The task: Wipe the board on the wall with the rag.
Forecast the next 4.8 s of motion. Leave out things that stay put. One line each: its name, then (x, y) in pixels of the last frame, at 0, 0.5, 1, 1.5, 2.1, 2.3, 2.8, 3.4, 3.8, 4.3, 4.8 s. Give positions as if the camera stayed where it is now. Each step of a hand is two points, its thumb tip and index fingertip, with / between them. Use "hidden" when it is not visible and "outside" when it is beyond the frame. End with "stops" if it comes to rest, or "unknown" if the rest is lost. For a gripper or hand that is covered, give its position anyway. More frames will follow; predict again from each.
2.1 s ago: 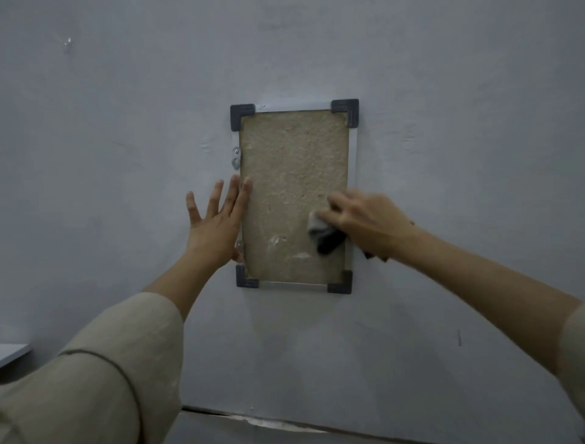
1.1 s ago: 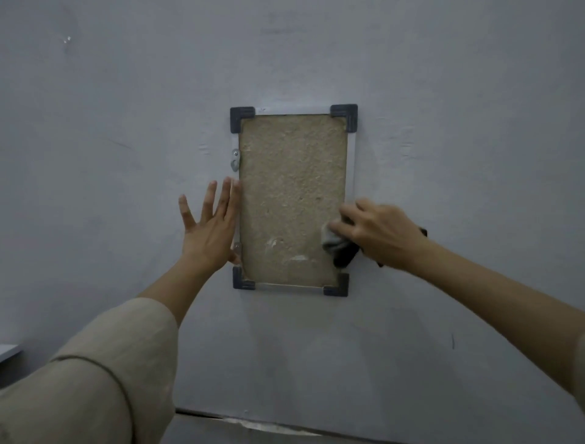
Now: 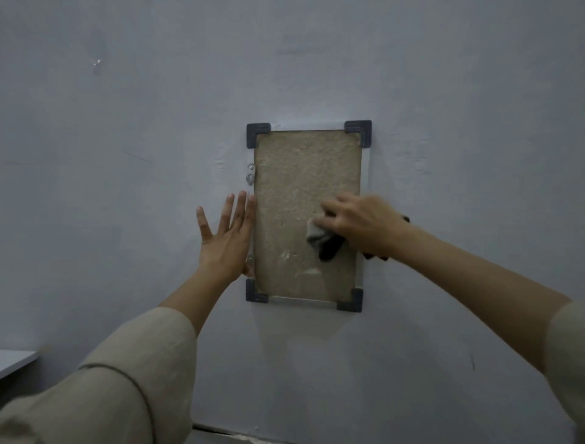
dark gray rag: (326, 240) (320, 227) (313, 214) (301, 203) (283, 236) (280, 233) (268, 219) (274, 213) (299, 215) (357, 207) (353, 255)
right hand: (329, 219)/(317, 215) (322, 211)/(313, 203) (317, 197)/(314, 188) (305, 192)/(304, 178) (284, 222)/(280, 210) (277, 215)/(276, 208) (264, 199)/(264, 193) (279, 197)/(278, 191) (303, 197)/(300, 189) (380, 203)/(360, 184) (379, 248)/(356, 235)

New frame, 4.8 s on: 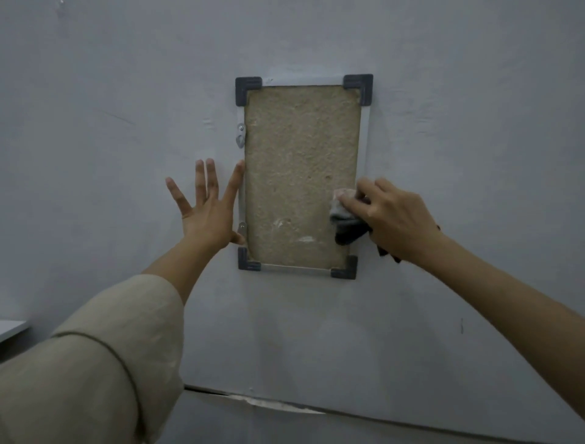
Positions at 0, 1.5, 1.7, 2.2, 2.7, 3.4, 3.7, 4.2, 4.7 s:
dark gray rag: (349, 222) (319, 279) (321, 234) (311, 252) (303, 284) (298, 212) (285, 272) (280, 250) (278, 227)
right hand: (376, 215)/(353, 201) (328, 255)/(320, 256) (336, 219)/(326, 210) (327, 236)/(318, 233) (316, 262)/(306, 262) (310, 199)/(299, 186) (289, 251)/(281, 246) (281, 232)/(283, 229) (284, 210)/(285, 206)

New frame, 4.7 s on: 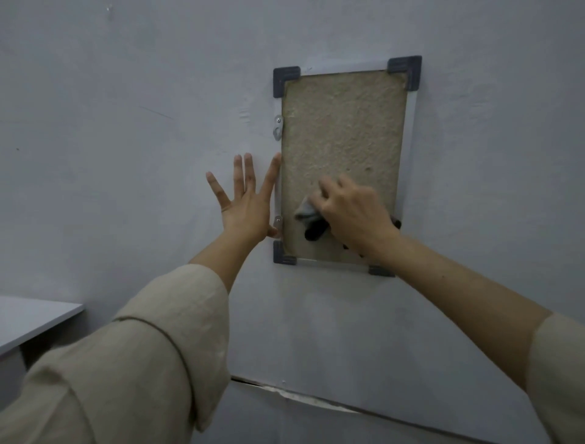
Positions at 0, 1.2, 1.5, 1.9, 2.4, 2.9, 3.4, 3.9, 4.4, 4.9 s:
dark gray rag: (314, 222) (306, 257) (300, 260) (327, 242) (374, 274) (380, 235) (366, 203) (340, 213) (312, 218) (302, 228)
right hand: (321, 204)/(322, 199) (304, 233)/(304, 233) (303, 240)/(303, 240) (335, 219)/(331, 217) (388, 247)/(377, 249) (402, 218)/(387, 212) (380, 192)/(367, 176) (350, 201)/(343, 186) (315, 203)/(313, 192) (297, 203)/(294, 207)

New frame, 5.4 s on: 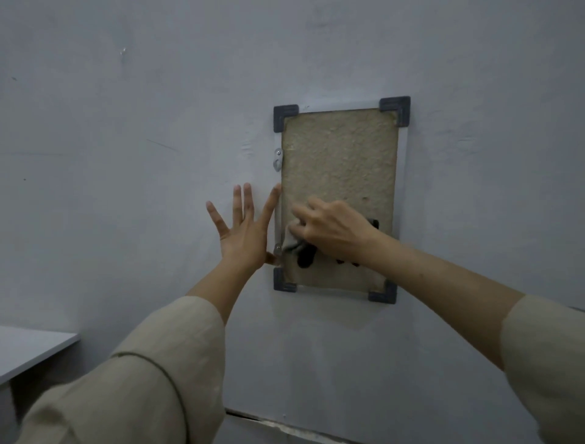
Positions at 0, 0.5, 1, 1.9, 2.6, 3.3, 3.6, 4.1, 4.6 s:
dark gray rag: (301, 248) (354, 232) (371, 200) (346, 199) (380, 276) (396, 240) (382, 256) (375, 240) (322, 294)
right hand: (299, 222)/(299, 222) (358, 207)/(344, 202) (382, 180)/(368, 169) (360, 189)/(347, 172) (404, 269)/(384, 257) (421, 233)/(409, 223) (405, 245)/(394, 237) (399, 235)/(385, 217) (337, 282)/(334, 279)

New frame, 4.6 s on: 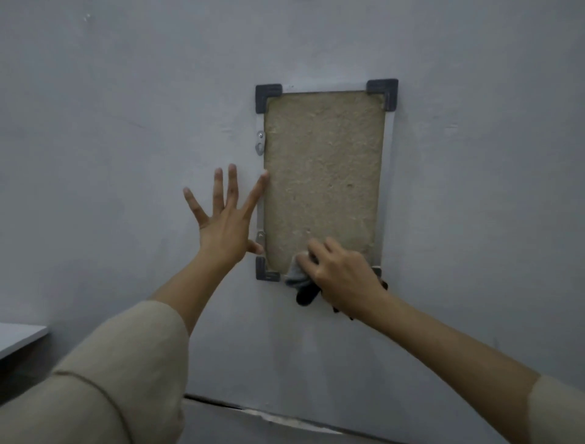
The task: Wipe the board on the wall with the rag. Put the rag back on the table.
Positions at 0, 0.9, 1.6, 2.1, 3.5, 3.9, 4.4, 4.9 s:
dark gray rag: (304, 284) (299, 222) (300, 238) (277, 215) (201, 296) (87, 350) outside outside
left hand: (267, 249)/(260, 171) (263, 197)/(279, 217) (295, 237)/(305, 214) (258, 209)/(267, 175) (183, 239)/(205, 245) (68, 302)/(94, 300) outside outside
right hand: (321, 271)/(317, 268) (304, 214)/(300, 192) (366, 237)/(370, 142) (366, 237)/(382, 133) (210, 269)/(194, 271) (69, 329)/(78, 330) (12, 329)/(3, 338) outside

